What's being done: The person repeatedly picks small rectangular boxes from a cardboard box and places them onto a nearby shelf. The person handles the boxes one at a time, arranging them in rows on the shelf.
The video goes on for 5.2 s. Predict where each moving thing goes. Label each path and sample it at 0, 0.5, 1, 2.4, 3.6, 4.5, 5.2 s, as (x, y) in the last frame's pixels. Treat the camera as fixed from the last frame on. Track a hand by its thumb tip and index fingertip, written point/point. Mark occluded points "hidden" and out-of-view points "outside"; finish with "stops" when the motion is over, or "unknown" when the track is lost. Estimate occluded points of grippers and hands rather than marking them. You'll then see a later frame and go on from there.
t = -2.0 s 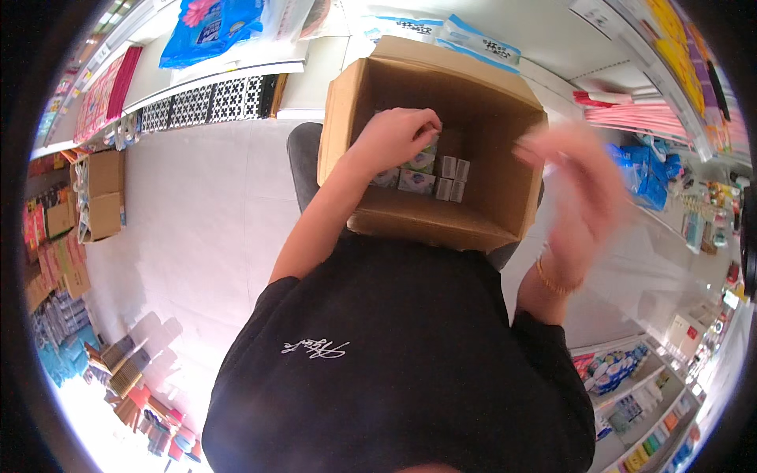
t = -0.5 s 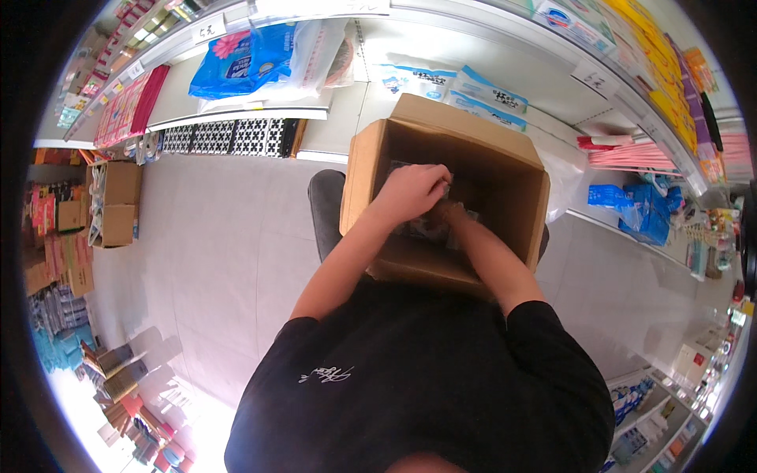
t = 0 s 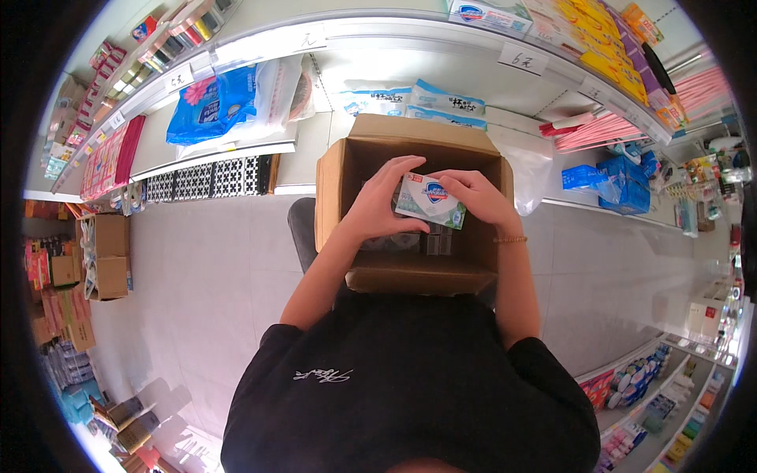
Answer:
white and teal soap box: (429, 200) (420, 202) (469, 103) outside hidden hidden hidden
left hand: (428, 228)/(423, 159) (421, 223)/(415, 175) (411, 196)/(397, 146) (409, 196)/(408, 188) (421, 208)/(423, 200) (382, 231)/(382, 225) (425, 229)/(437, 203)
right hand: (439, 181)/(427, 181) (434, 221)/(423, 178) (490, 140)/(474, 78) outside (418, 261)/(417, 266) (413, 267)/(405, 256) (424, 234)/(437, 213)

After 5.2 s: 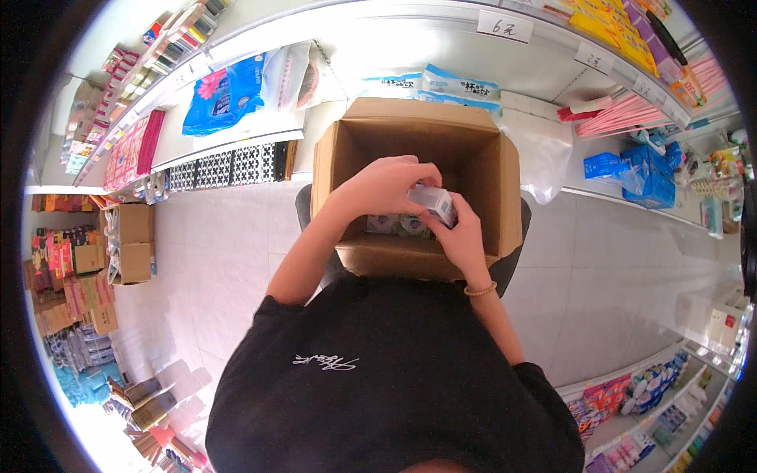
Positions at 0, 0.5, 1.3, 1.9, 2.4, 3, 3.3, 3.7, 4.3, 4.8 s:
white and teal soap box: (433, 203) (455, 183) (468, 89) outside outside outside outside outside outside outside
left hand: (420, 211)/(433, 184) (426, 195)/(430, 181) (409, 185)/(414, 177) (431, 216)/(433, 206) (427, 217)/(426, 211) (428, 219)/(430, 208) (428, 219)/(430, 209) (427, 217)/(428, 209) stops
right hand: (421, 217)/(437, 196) (460, 194)/(461, 174) (480, 126)/(475, 59) outside outside outside outside outside outside outside

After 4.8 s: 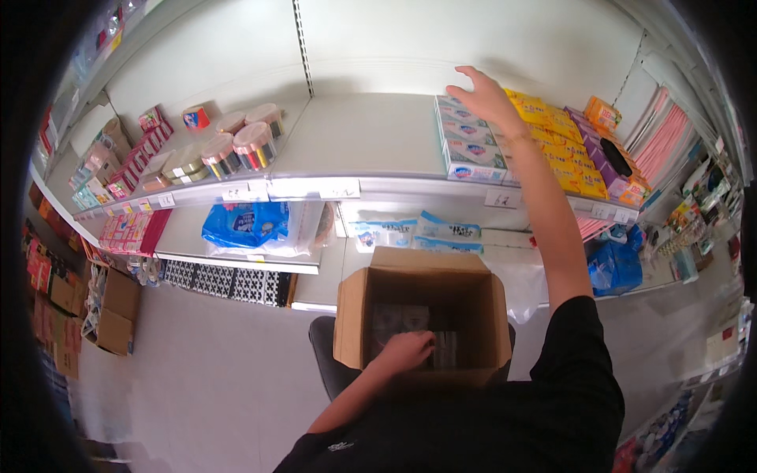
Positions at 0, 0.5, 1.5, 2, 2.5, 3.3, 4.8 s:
white and teal soap box: hidden hidden hidden hidden (409, 347) (431, 331) (453, 79)
left hand: (431, 348)/(429, 341) (422, 334)/(420, 331) (385, 357)/(388, 341) (381, 359)/(391, 341) (405, 350)/(409, 337) (424, 325)/(417, 314) (435, 340)/(437, 333)
right hand: (445, 89)/(456, 76) (441, 354)/(438, 356) (435, 371)/(429, 368) (432, 372)/(428, 363) (438, 352)/(452, 330) (447, 337)/(460, 308) (462, 91)/(451, 69)

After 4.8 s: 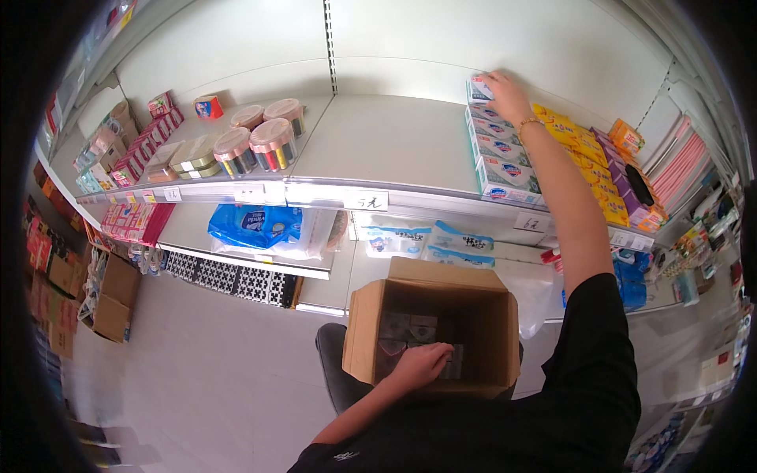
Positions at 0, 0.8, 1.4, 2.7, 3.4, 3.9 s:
left hand: (447, 356)/(449, 349) (450, 362)/(453, 354) (442, 358)/(442, 353) (391, 339)/(394, 322) (392, 366)/(393, 351) (402, 359)/(403, 353)
right hand: (490, 102)/(479, 78) (488, 109)/(476, 101) (499, 179)/(488, 163) (431, 380)/(421, 376) (429, 384)/(420, 378) (432, 379)/(432, 363)

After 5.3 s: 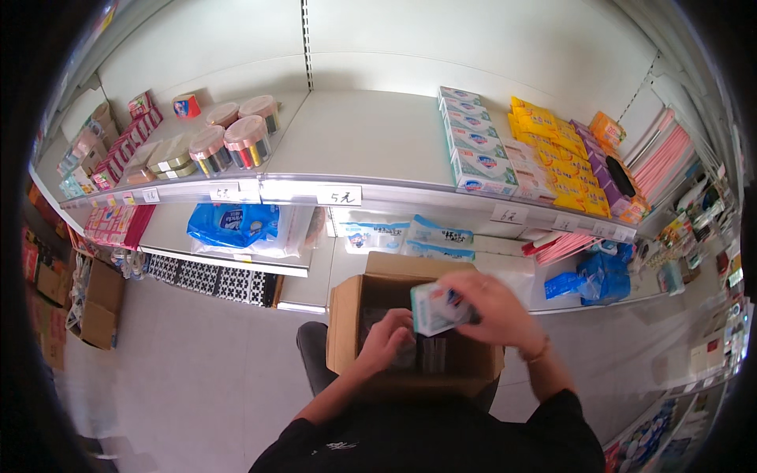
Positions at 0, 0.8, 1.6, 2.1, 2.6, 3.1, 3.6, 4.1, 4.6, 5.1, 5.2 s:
white and teal soap box: (441, 307) (458, 79) (457, 85) (457, 86) (465, 89) stops
left hand: (408, 330)/(410, 316) (418, 346)/(417, 339) (417, 351)/(416, 343) (417, 349)/(416, 341) (413, 343)/(412, 333) (402, 350)/(400, 343) (408, 336)/(403, 332) (394, 351)/(396, 347) (402, 361)/(405, 356) (401, 351)/(407, 348) (399, 347)/(404, 345)
right hand: (460, 325)/(444, 283) (468, 95)/(465, 74) (443, 97)/(487, 75) (443, 98)/(486, 78) (450, 85)/(475, 63) (430, 358)/(423, 353) (425, 376)/(426, 379) (424, 382)/(422, 380) (421, 382)/(417, 376) stops

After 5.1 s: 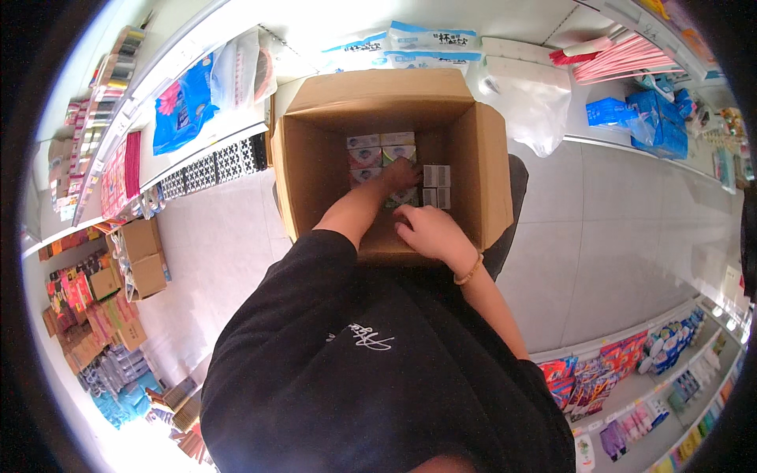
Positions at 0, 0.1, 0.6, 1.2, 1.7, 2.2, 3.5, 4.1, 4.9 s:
white and lime green soap box: (403, 189) (400, 194) (390, 202) (359, 202) (326, 133) outside hidden hidden hidden
left hand: (407, 182)/(416, 178) (403, 178)/(410, 174) (387, 199)/(400, 174) (378, 205)/(367, 165) (374, 197)/(352, 159) (375, 194)/(369, 176) (412, 166)/(409, 161) (405, 200)/(407, 191) (408, 192)/(409, 189)
right hand: (398, 225)/(399, 216) (398, 228)/(401, 214) (397, 206)/(412, 174) (407, 191)/(434, 138) (396, 144)/(380, 81) outside (400, 226)/(406, 218) (395, 241)/(394, 225) (406, 228)/(411, 208)

